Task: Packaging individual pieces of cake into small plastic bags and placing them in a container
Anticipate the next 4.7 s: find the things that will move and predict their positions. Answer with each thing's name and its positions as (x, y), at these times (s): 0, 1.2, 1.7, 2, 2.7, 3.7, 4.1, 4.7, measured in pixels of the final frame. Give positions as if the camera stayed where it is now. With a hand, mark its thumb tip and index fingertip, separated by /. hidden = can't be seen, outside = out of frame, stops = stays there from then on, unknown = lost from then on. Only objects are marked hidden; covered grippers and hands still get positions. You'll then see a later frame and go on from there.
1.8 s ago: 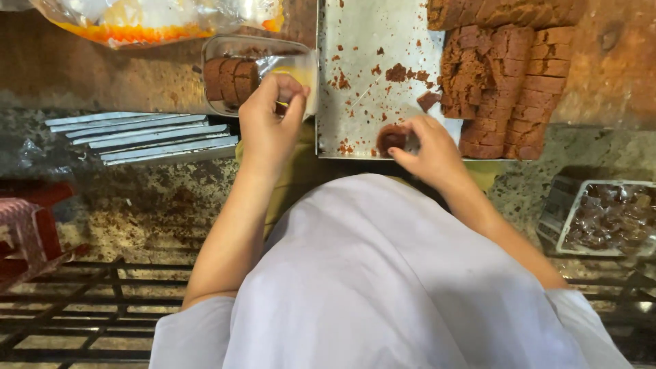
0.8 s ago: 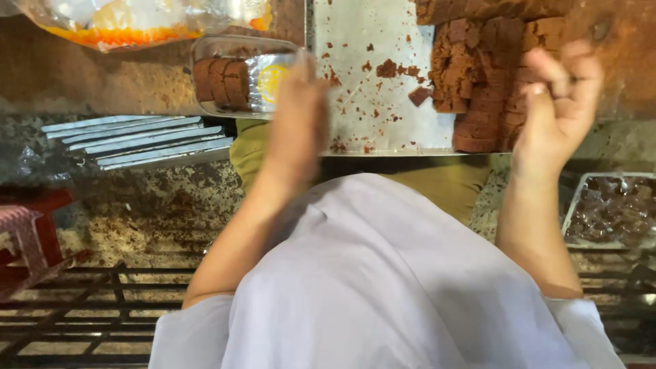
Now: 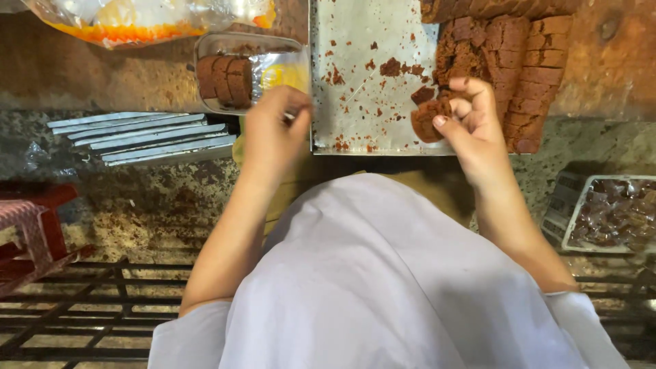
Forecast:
brown cake slice: (430, 119) (441, 114) (382, 111) hidden hidden hidden hidden hidden
brown cake slice: (458, 72) (458, 72) (458, 72) (458, 72) (447, 77) (401, 104) (369, 110) hidden
clear bag with yellow logo: (284, 79) (282, 77) (342, 103) (368, 84) hidden hidden hidden hidden
clear bag with yellow logo: hidden hidden (279, 83) (279, 83) (278, 77) (341, 95) (354, 104) hidden
clear bag with yellow logo: hidden hidden hidden hidden hidden (275, 87) (275, 87) (279, 72)
left hand: (308, 111)/(310, 103) (312, 100)/(303, 102) (360, 135)/(382, 87) (387, 131)/(397, 96) (313, 101)/(301, 89) (350, 115)/(365, 83) (352, 123)/(374, 78) (310, 88)/(311, 78)
right hand: (435, 118)/(453, 84) (443, 133)/(432, 109) (391, 129)/(405, 109) (379, 120)/(380, 81) (455, 95)/(452, 83) (419, 93)/(420, 67) (385, 124)/(375, 106) (527, 57)/(532, 32)

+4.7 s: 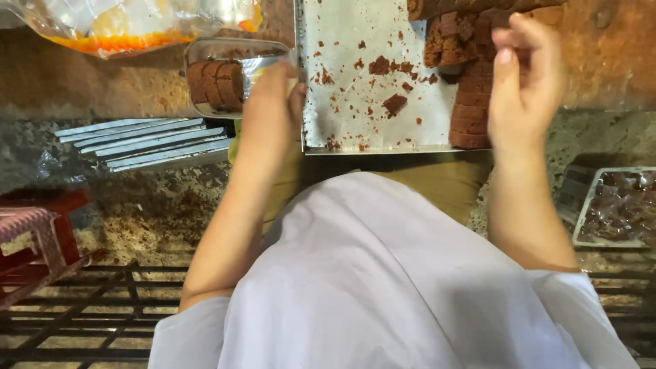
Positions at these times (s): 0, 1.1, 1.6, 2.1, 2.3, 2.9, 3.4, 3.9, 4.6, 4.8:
brown cake slice: (447, 51) (419, 85) (427, 93) (419, 97) (415, 98) (415, 98) (412, 102) (401, 97) (374, 93) (382, 118)
small cake chunk: (395, 104) (395, 104) (395, 104) (368, 89) (372, 71) hidden hidden hidden hidden hidden
clear bag with yellow logo: (264, 74) (264, 80) (265, 81) (260, 84) (260, 85) (259, 84) (258, 84) (314, 96) (364, 88) (379, 113)
left hand: (298, 88)/(297, 78) (294, 96)/(289, 112) (285, 99)/(290, 106) (283, 104)/(282, 119) (277, 106)/(266, 128) (266, 101)/(264, 121) (259, 94)/(278, 108) (343, 123)/(358, 100) (390, 143)/(410, 113) (378, 118)/(349, 50)
right hand: (511, 49)/(514, 23) (407, 107)/(428, 54) (420, 105)/(432, 85) (386, 97)/(388, 79) (412, 69)/(400, 61) (421, 80)/(409, 74) (412, 109)/(411, 94) (406, 109)/(411, 70) (379, 102)/(371, 82) (402, 116)/(388, 100)

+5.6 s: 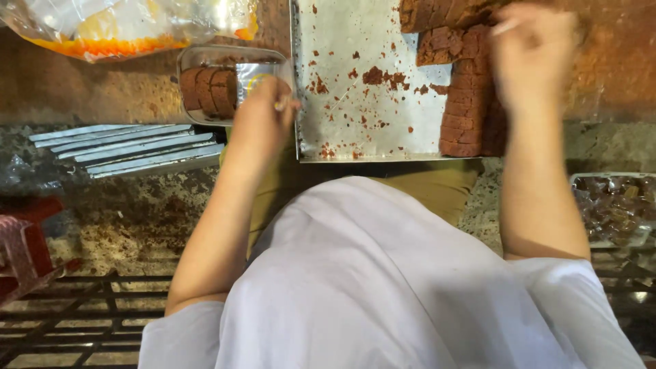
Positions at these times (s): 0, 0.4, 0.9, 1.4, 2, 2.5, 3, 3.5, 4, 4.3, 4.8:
brown cake slice: (440, 45) (440, 45) (412, 63) (414, 57) (392, 100) (345, 106) (369, 115) (313, 102) (317, 105) stops
broken cake piece: hidden (428, 73) (393, 105) (393, 105) hidden hidden hidden (393, 104) (396, 104) (402, 85) (428, 94)
clear bag with yellow logo: (260, 84) (263, 87) (258, 91) (258, 92) (307, 100) (322, 103) (360, 114) (299, 101) (304, 102) stops
left hand: (288, 106)/(286, 101) (269, 97)/(279, 85) (275, 98)/(274, 118) (279, 116)/(277, 117) (329, 134)/(344, 95) (333, 128)/(333, 81) (347, 133)/(345, 99) (289, 104)/(299, 79) (293, 103)/(304, 81) (294, 107)/(305, 89) (295, 104)/(303, 90)
right hand: (510, 24)/(504, 16) (433, 89)/(448, 63) (416, 103)/(409, 80) (420, 60)/(424, 44) (416, 112)/(400, 85) (355, 144)/(352, 99) (386, 99)/(394, 97) (390, 109)/(396, 80) (389, 119)/(395, 94) (402, 96)/(403, 75) (428, 102)/(433, 86)

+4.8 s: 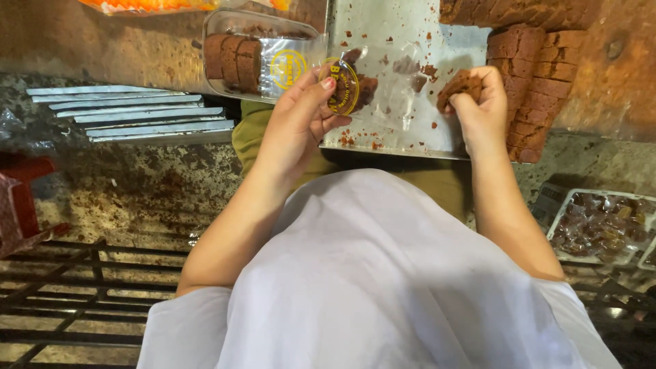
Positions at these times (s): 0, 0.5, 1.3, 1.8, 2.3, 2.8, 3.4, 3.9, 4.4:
brown cake slice: (355, 90) (363, 101) (380, 115) (378, 132) (368, 124) (359, 131) (373, 138) (362, 129) (360, 114)
broken cake piece: (458, 91) (456, 83) (459, 101) (459, 147) (458, 151) (456, 154) (443, 139) (465, 143) (495, 107)
clear bag with yellow logo: (344, 87) (357, 101) (370, 117) (372, 126) (360, 120) (360, 120) (371, 127) (357, 121) (351, 113)
left hand: (332, 85)/(340, 71) (347, 107)/(345, 85) (367, 118)/(370, 92) (374, 120)/(386, 101) (360, 112)/(371, 95) (362, 106)/(364, 124) (383, 105)/(388, 129) (368, 101)/(371, 122) (350, 99)/(352, 88)
right hand: (456, 100)/(466, 83) (467, 81)/(472, 61) (477, 103)/(509, 79) (449, 152)/(437, 114) (452, 154)/(433, 124) (450, 161)/(441, 126) (430, 146)/(437, 122) (443, 138)/(444, 134) (500, 114)/(516, 96)

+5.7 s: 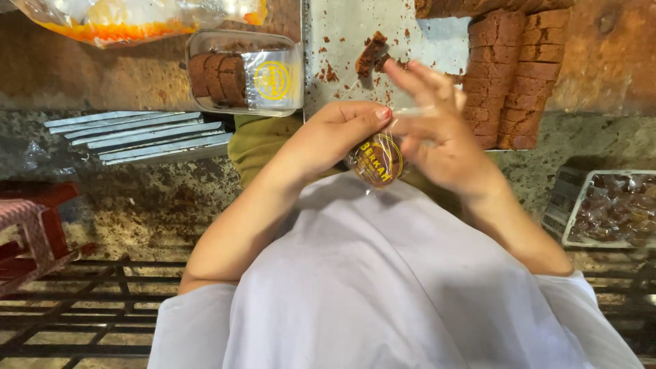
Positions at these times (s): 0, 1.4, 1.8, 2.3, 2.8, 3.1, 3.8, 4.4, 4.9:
brown cake slice: (499, 21) (499, 21) (499, 21) (414, 29) (349, 85) (374, 82) (349, 120) (373, 91) (366, 117)
row of sliced cake: (486, 90) (486, 90) (486, 90) (435, 98) (424, 112) stops
clear bag with yellow logo: (272, 80) (272, 69) (274, 74) (273, 69) (327, 91) (307, 89) (265, 85) (269, 85) (327, 83)
left hand: (389, 114)/(387, 139) (288, 97)/(294, 90) (280, 101)/(292, 89) (290, 95)/(303, 76) (332, 103)/(342, 53) (343, 117)/(353, 63) (298, 120)/(301, 82) (309, 126)/(317, 86) (353, 127)/(360, 81)
right hand: (401, 146)/(374, 137) (393, 82)/(397, 56) (560, 8)/outside (402, 31)/(422, 20) (362, 106)/(362, 97) (379, 87)/(388, 58) (336, 147)/(349, 102) (365, 100)/(372, 81) (359, 129)/(357, 100)

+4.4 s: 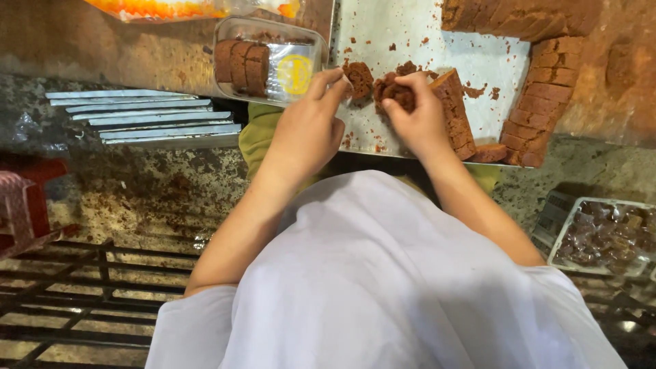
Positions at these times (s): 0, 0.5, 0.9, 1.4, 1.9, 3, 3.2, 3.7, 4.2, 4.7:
brown cake slice: (396, 94) (392, 117) (381, 92) (415, 81) hidden hidden hidden hidden hidden hidden
brown cake slice: (358, 81) (358, 81) (358, 81) (358, 81) (358, 81) (399, 96) (402, 99) hidden hidden hidden
brown cake slice: (445, 81) (445, 81) (445, 81) (445, 81) (445, 81) (445, 81) (445, 81) (445, 81) (442, 34) (409, 101)
clear bag with yellow logo: (297, 76) (357, 80) (375, 93) (411, 77) hidden hidden hidden hidden hidden hidden
clear bag with yellow logo: (300, 74) (300, 74) (300, 74) (300, 74) (294, 63) (355, 70) (378, 82) hidden hidden hidden
clear bag with yellow logo: hidden hidden hidden hidden hidden (304, 71) (304, 71) (297, 67) (303, 74) (354, 89)
left hand: (332, 120)/(345, 82) (376, 126)/(391, 81) (369, 114)/(378, 63) (432, 131)/(446, 106) (331, 85)/(317, 87) (359, 109)/(392, 58) (375, 98)/(393, 56) (318, 84)/(322, 83) (340, 100)/(353, 74) (365, 116)/(386, 65)
right hand: (386, 102)/(395, 84) (382, 129)/(386, 99) (388, 136)/(400, 93) (425, 91)/(450, 62) (376, 94)/(368, 70) (396, 118)/(410, 111) (388, 121)/(389, 77) (478, 78)/(478, 29) (442, 46)/(458, 22) (408, 117)/(419, 100)

